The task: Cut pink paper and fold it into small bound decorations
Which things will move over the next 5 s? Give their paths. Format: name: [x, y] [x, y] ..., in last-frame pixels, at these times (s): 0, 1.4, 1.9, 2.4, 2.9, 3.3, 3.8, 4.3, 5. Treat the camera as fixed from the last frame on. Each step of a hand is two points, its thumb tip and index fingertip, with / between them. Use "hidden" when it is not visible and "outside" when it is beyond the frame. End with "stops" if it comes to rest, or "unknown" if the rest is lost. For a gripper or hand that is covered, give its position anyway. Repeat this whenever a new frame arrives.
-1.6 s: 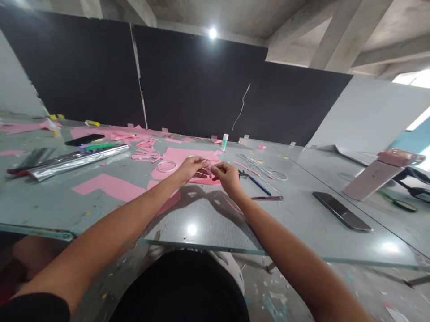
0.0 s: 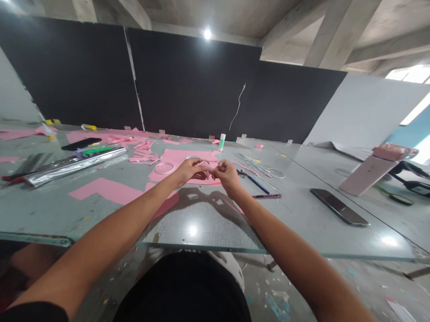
right hand: [209, 168]/[218, 167] [217, 165]/[215, 164] [207, 169]/[210, 174] [210, 168]/[211, 176] [211, 167]/[213, 175] [210, 167]/[212, 173] [206, 172]/[208, 172] [210, 168]/[210, 165] [212, 168]/[215, 175]

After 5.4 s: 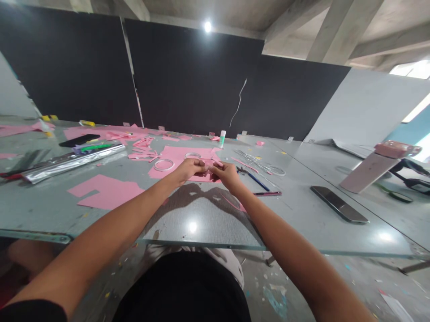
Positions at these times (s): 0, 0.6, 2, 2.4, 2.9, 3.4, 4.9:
small folded pink paper decoration: [208, 166] [206, 169] [198, 186] stops
square pink paper sheet: [110, 197] [110, 197] [110, 197] [110, 197] [119, 185] [211, 165] [198, 179]
left hand: [213, 168]/[205, 170] [209, 163]/[207, 163] [202, 179]/[199, 172] [144, 180]/[151, 168] [145, 175]/[132, 176] [208, 153]/[205, 151] [203, 165]/[202, 162]
right hand: [208, 166]/[213, 171] [204, 172]/[207, 177] [213, 168]/[212, 170] [209, 172]/[207, 174] [205, 175]/[203, 177] [215, 156]/[215, 151] [211, 167]/[206, 168]

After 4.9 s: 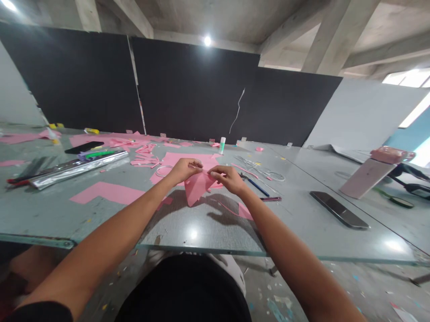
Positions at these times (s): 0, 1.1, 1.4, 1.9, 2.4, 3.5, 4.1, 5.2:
square pink paper sheet: [199, 184] [202, 184] [205, 184] [202, 179] [202, 178] [205, 181] [205, 174] [208, 183]

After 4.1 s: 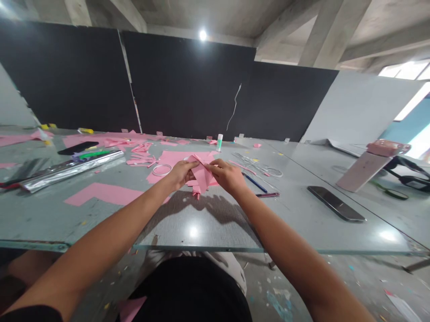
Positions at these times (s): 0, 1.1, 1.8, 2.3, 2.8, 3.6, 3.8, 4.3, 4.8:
square pink paper sheet: [202, 173] [204, 181] [203, 181] [202, 168] [204, 172] [201, 176] stops
left hand: [203, 162]/[201, 164] [205, 168]/[204, 164] [204, 164]/[201, 169] [207, 166]/[200, 169] [210, 169]/[206, 170] [205, 164]/[204, 163] [204, 162]/[203, 163] [202, 158]/[202, 163] [202, 159]/[200, 165]
right hand: [214, 169]/[204, 166] [205, 170]/[209, 176] [206, 172]/[205, 177] [210, 167]/[211, 173] [209, 167]/[209, 163] [203, 173]/[204, 179] stops

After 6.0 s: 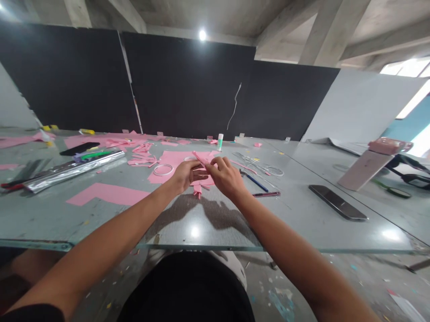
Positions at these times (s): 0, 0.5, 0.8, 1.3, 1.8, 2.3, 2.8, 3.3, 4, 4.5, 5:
square pink paper sheet: [202, 164] [207, 172] [207, 175] [199, 173] [207, 161] [206, 163] [203, 164] [204, 166] [201, 161] [204, 171] [203, 164]
left hand: [204, 162]/[206, 163] [207, 163]/[206, 164] [204, 161]/[203, 164] [197, 152]/[197, 160] [207, 164]/[203, 167] [207, 164]/[205, 166] [204, 160]/[201, 159] [208, 165]/[205, 166] [206, 161]/[203, 164] [207, 163]/[202, 164] [208, 163]/[202, 167]
right hand: [211, 169]/[205, 167] [208, 167]/[207, 167] [205, 172]/[205, 176] [202, 173]/[201, 176] [209, 165]/[211, 161] [208, 165]/[208, 167] [202, 170]/[202, 174] [203, 168]/[206, 176] [207, 172]/[201, 166] [207, 168]/[208, 171] [209, 168]/[208, 171]

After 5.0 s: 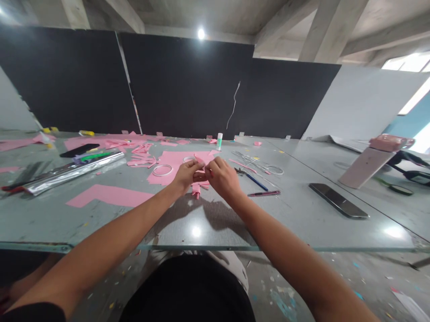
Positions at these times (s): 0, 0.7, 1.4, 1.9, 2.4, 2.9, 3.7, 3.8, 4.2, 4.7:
square pink paper sheet: [202, 165] [201, 169] [199, 170] [204, 173] [205, 171] [203, 172] [205, 176] [205, 177] [218, 170] [219, 170]
left hand: [207, 163]/[201, 168] [202, 161]/[197, 166] [196, 153]/[193, 163] [206, 163]/[203, 164] [205, 164]/[202, 158] [205, 164]/[202, 165] [206, 164]/[203, 166] [206, 165]/[202, 167] [199, 189]/[192, 185] [203, 198]/[200, 187]
right hand: [208, 168]/[207, 171] [205, 169]/[203, 166] [197, 174]/[203, 180] [203, 168]/[201, 173] [205, 169]/[207, 170] [210, 170]/[208, 168] [209, 169]/[210, 169] [208, 168]/[211, 171] [225, 160]/[223, 163] [225, 161]/[224, 165]

